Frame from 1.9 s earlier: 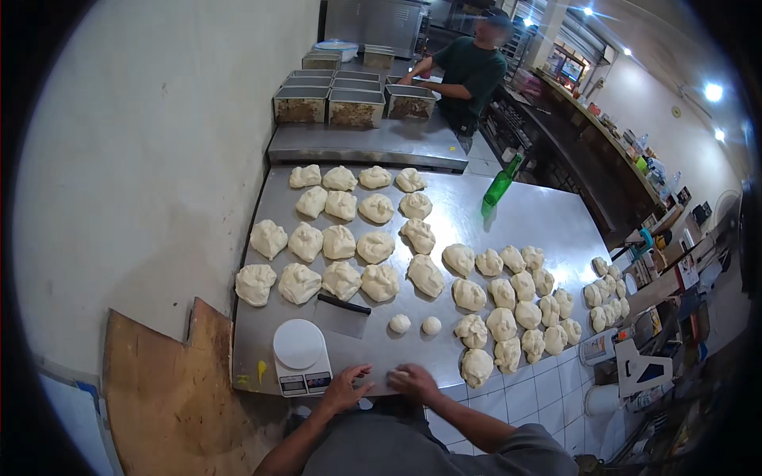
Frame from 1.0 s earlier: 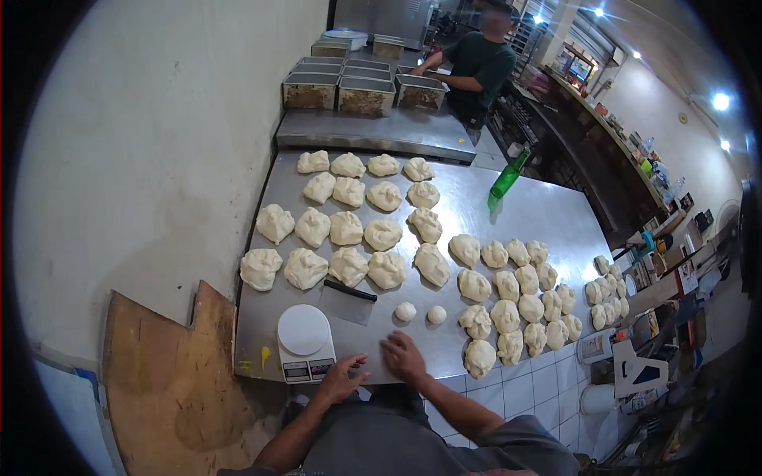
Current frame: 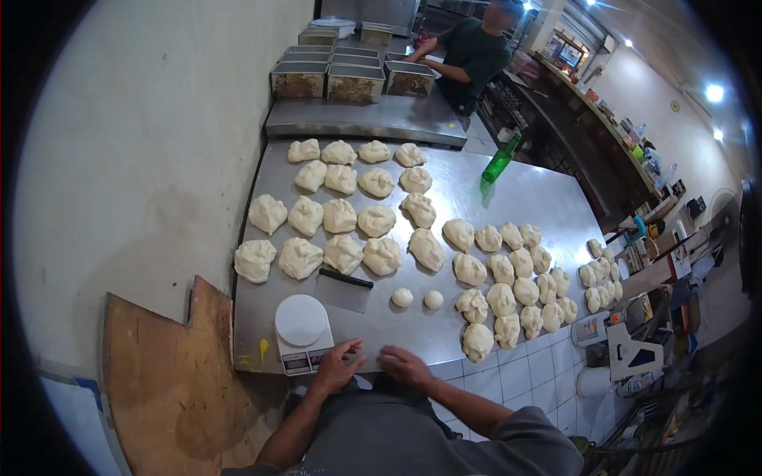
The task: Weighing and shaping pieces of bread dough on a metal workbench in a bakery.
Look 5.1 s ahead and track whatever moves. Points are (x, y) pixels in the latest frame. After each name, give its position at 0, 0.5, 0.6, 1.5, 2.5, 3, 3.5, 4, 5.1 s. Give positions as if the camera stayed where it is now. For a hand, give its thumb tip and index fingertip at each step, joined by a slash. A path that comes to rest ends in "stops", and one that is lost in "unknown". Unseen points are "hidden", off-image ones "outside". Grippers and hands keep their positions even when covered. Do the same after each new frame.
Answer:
small round dough ball: hidden hidden (403, 354) (426, 337) (420, 339) (422, 340) (400, 326) hidden hidden
small round dough ball: (402, 297) (402, 297) (402, 297) (402, 297) (389, 336) (380, 337) (389, 331) (387, 325) (385, 324)
left hand: (362, 359)/(360, 340) (387, 334)/(386, 316) (396, 323)/(396, 303) (402, 305)/(395, 288) (390, 340)/(392, 331) (380, 341)/(377, 330) (389, 338)/(387, 323) stops
right hand: (384, 369)/(378, 357) (392, 367)/(387, 355) (398, 356)/(396, 346) (425, 340)/(423, 327) (415, 338)/(412, 327) (419, 347)/(415, 333) (397, 335)/(392, 319) (390, 337)/(386, 322) (389, 334)/(387, 321)

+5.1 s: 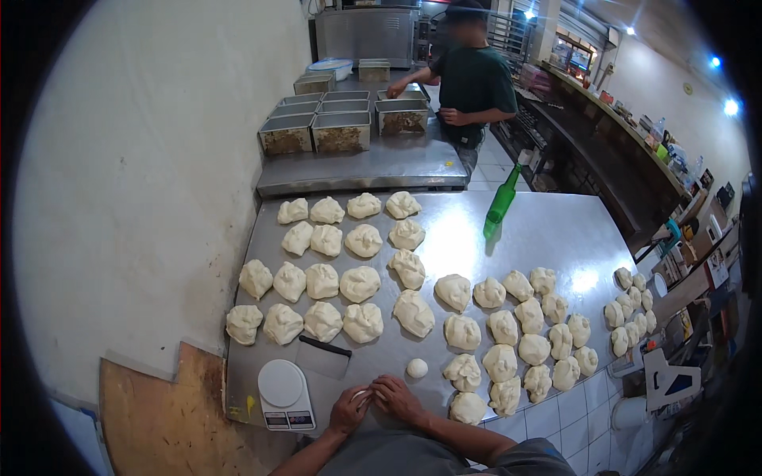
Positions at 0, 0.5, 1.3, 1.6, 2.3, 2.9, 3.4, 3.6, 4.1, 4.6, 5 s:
left hand: (370, 402)/(370, 393) (363, 401)/(362, 391) (366, 393)/(369, 385) (365, 395)/(368, 387) (365, 394)/(368, 387) (365, 394)/(368, 387) (366, 394)/(368, 386) (366, 394)/(368, 387) (366, 393)/(367, 387) (365, 397)/(365, 389) (356, 396)/(352, 386)

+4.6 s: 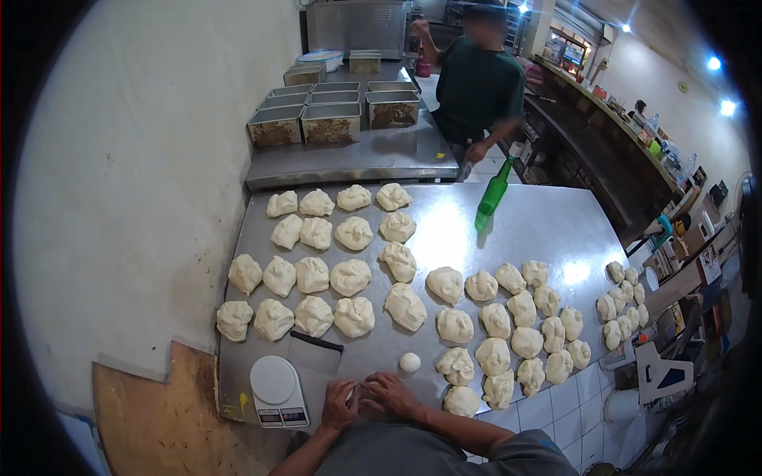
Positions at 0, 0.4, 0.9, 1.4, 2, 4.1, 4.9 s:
left hand: (359, 391)/(358, 383) (349, 391)/(345, 381) (355, 401)/(346, 381) (328, 422)/(328, 407) (327, 431)/(328, 421) unknown
right hand: (371, 395)/(363, 383) (371, 385)/(366, 371) (359, 387)/(357, 373) (365, 405)/(364, 391) (370, 417)/(363, 406) (343, 407)/(341, 399) (350, 401)/(348, 391)

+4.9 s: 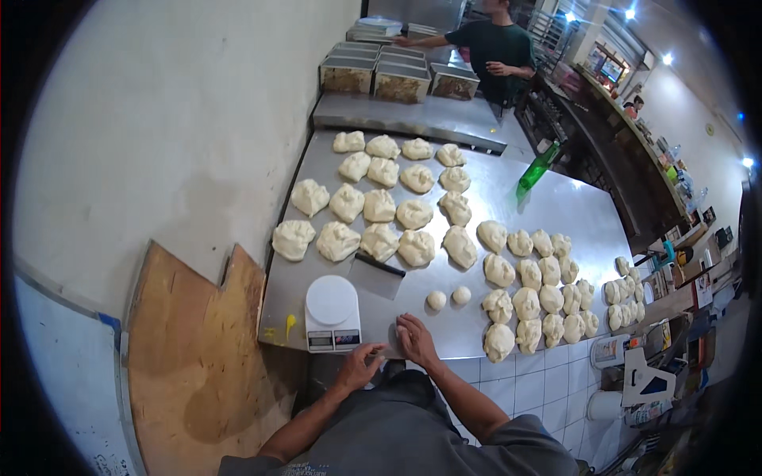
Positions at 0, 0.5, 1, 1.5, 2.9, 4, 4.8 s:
small round dough ball: (402, 332) (413, 333) (410, 338) (405, 328) (398, 328) (406, 315) (405, 311)
left hand: (380, 360)/(383, 345) (410, 342)/(415, 324) (412, 346)/(416, 328) (408, 340)/(408, 324) (388, 330)/(387, 311) (407, 327)/(409, 311) (410, 316)/(413, 304)
right hand: (399, 331)/(398, 322) (414, 334)/(412, 324) (418, 332)/(414, 321) (418, 326)/(414, 313) (398, 338)/(395, 318) (443, 303)/(443, 286) (444, 304)/(444, 288)

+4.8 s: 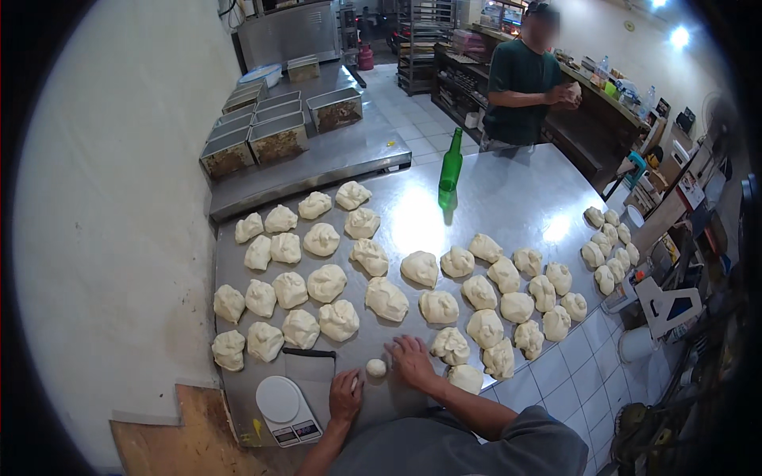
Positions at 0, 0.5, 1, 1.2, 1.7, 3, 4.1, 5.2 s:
small round dough ball: (376, 368) hidden hidden hidden hidden hidden (406, 408) (405, 399)
small round dough ball: (354, 383) (352, 381) (353, 382) (353, 383) (338, 376) stops
left hand: (363, 384)/(361, 372) (363, 383)/(361, 373) (366, 380)/(361, 370) (365, 387)/(356, 373) (346, 416)/(338, 403) (323, 436)/(319, 423) (341, 431)/(341, 418) (333, 430)/(332, 417)
right hand: (393, 362)/(386, 346) (368, 382)/(359, 368) (367, 373)/(362, 358) (368, 380)/(361, 365) (359, 365)/(353, 349) (368, 359)/(368, 348) (404, 406)/(402, 394) (406, 401)/(405, 389)

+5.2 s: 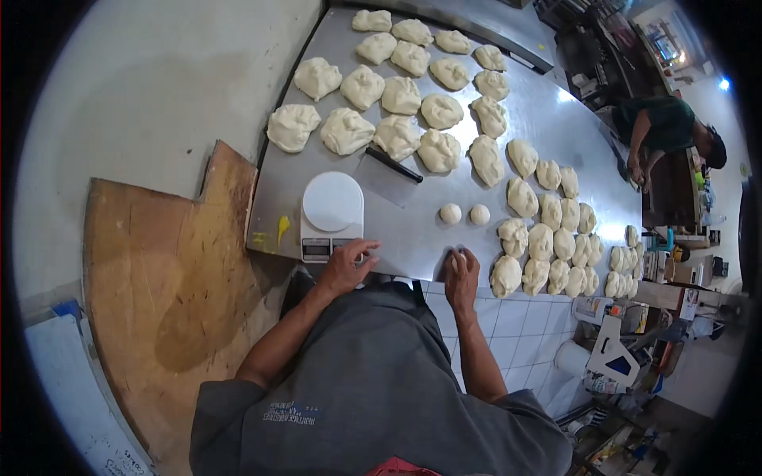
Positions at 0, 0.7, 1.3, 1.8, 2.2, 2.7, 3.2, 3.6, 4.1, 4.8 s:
small round dough ball: (455, 262) (435, 221) (448, 225) (443, 245) (439, 262) hidden hidden hidden hidden (456, 244)
small round dough ball: (450, 213) (450, 213) (450, 213) (450, 213) (450, 213) (450, 213) (450, 213) (450, 213) (444, 192) (416, 196)
metal dough scraper with black handle: (388, 175) (379, 162) (372, 173) stops
left hand: (377, 263)/(383, 247) (398, 193)/(406, 181) (392, 220)/(401, 204) (387, 258)/(394, 244) (381, 270)/(387, 255) (375, 274)/(380, 259) (394, 263)/(401, 248) (412, 232)/(418, 217) (425, 205)/(429, 190) (383, 260)/(388, 242)
right hand: (449, 265)/(456, 253) (425, 220)/(431, 208) (442, 228)/(447, 217) (421, 250)/(426, 236) (430, 259)/(435, 246) (440, 239)/(446, 229) (430, 236)/(435, 234) (440, 201)/(445, 187) (462, 230)/(465, 220) (443, 244)/(452, 235)

